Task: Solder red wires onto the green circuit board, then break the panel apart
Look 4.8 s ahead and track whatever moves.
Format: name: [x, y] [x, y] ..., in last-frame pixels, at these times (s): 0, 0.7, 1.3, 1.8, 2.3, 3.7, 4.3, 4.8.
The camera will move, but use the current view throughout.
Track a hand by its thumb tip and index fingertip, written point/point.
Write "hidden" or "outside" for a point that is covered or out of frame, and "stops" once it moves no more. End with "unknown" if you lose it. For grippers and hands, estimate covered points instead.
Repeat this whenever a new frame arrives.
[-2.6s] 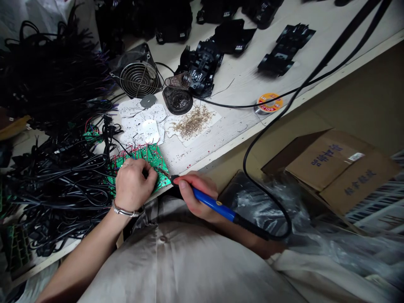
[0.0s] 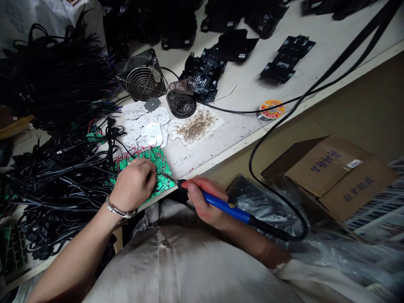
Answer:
blue soldering iron: [219, 204] [228, 204] [234, 205] [235, 208] [241, 199] [241, 195] [242, 196] [236, 191]
left hand: [154, 172]/[156, 177] [154, 174]/[156, 177] [154, 174]/[155, 177] [153, 174]/[155, 178] [85, 158]/[87, 151] outside [132, 167]/[136, 158] [158, 164]/[158, 168]
right hand: [189, 183]/[182, 188] [199, 181]/[192, 182] [207, 182]/[198, 181] [208, 184]/[199, 183] [214, 177]/[205, 178] [221, 172]/[216, 171] [220, 169]/[212, 170] [213, 169]/[204, 169]

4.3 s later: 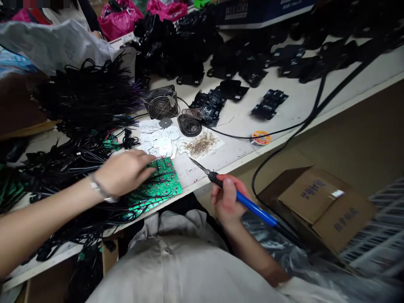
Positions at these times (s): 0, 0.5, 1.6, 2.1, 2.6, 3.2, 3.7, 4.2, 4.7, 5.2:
blue soldering iron: [244, 200] [239, 197] [217, 197] [208, 193] [202, 192] [214, 192] [213, 193] [213, 193] [212, 194] [207, 195]
left hand: [151, 170]/[153, 164] [170, 171]/[168, 175] [161, 167]/[161, 171] stops
right hand: [227, 177]/[219, 179] [220, 177]/[211, 178] [194, 178]/[187, 178] [188, 176]/[182, 177] [185, 175]/[179, 176] [194, 173]/[189, 173] [194, 175]/[189, 175] [194, 175]/[188, 176] [193, 175]/[188, 176] [187, 178]/[182, 179]

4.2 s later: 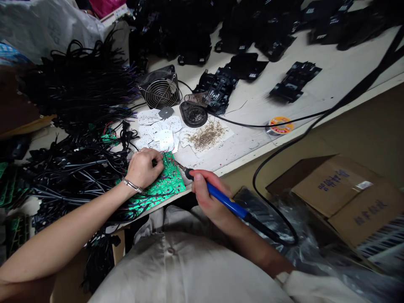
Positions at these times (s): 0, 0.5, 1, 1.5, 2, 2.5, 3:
blue soldering iron: [218, 195] [217, 196] [211, 197] [208, 197] [207, 189] stops
right hand: [195, 174]/[189, 174] [195, 174]/[189, 174] [188, 177]/[182, 178] [187, 178]/[181, 179] unknown

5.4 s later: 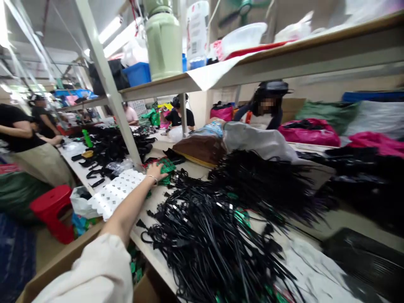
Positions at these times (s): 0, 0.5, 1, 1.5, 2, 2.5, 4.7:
green circuit board panel with red wires: [166, 167] [162, 158] [340, 268] outside outside outside outside
black power cord: hidden hidden hidden hidden hidden [252, 184] outside
left hand: [165, 171]/[162, 165] [162, 162]/[161, 158] [279, 271]/[300, 254] outside outside [261, 190]/[256, 182] outside/[290, 298]

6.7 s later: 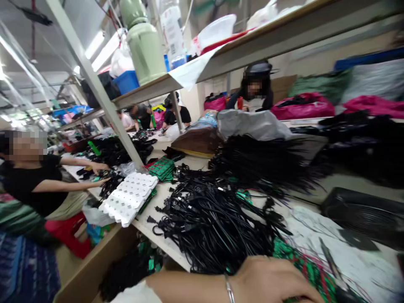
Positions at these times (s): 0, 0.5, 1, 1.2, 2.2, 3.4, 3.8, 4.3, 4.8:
black power cord: hidden [288, 283] [292, 302] [278, 292] [257, 271] [259, 262] stops
left hand: outside [332, 298]/outside [320, 302]/outside outside [279, 284]/[270, 289] [276, 279]/[264, 280] stops

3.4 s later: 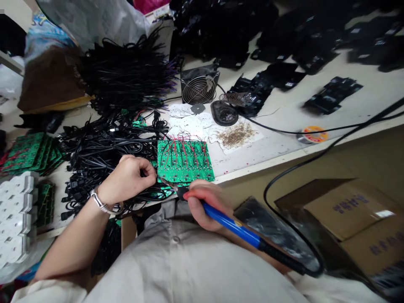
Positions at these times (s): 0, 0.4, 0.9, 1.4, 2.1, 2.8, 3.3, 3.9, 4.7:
blue soldering iron: [224, 221] [224, 220] [236, 220] [209, 205] [203, 198] [227, 226] [221, 227] [229, 228] [234, 224]
black power cord: [143, 174] [143, 174] [143, 174] [142, 174] [143, 183] stops
right hand: [189, 196]/[184, 199] [188, 196]/[184, 200] [203, 194]/[197, 197] [185, 188]/[183, 183] [182, 185]/[179, 180] [194, 203]/[189, 205] [192, 204]/[185, 205] [201, 202]/[197, 196] [205, 198]/[205, 190]

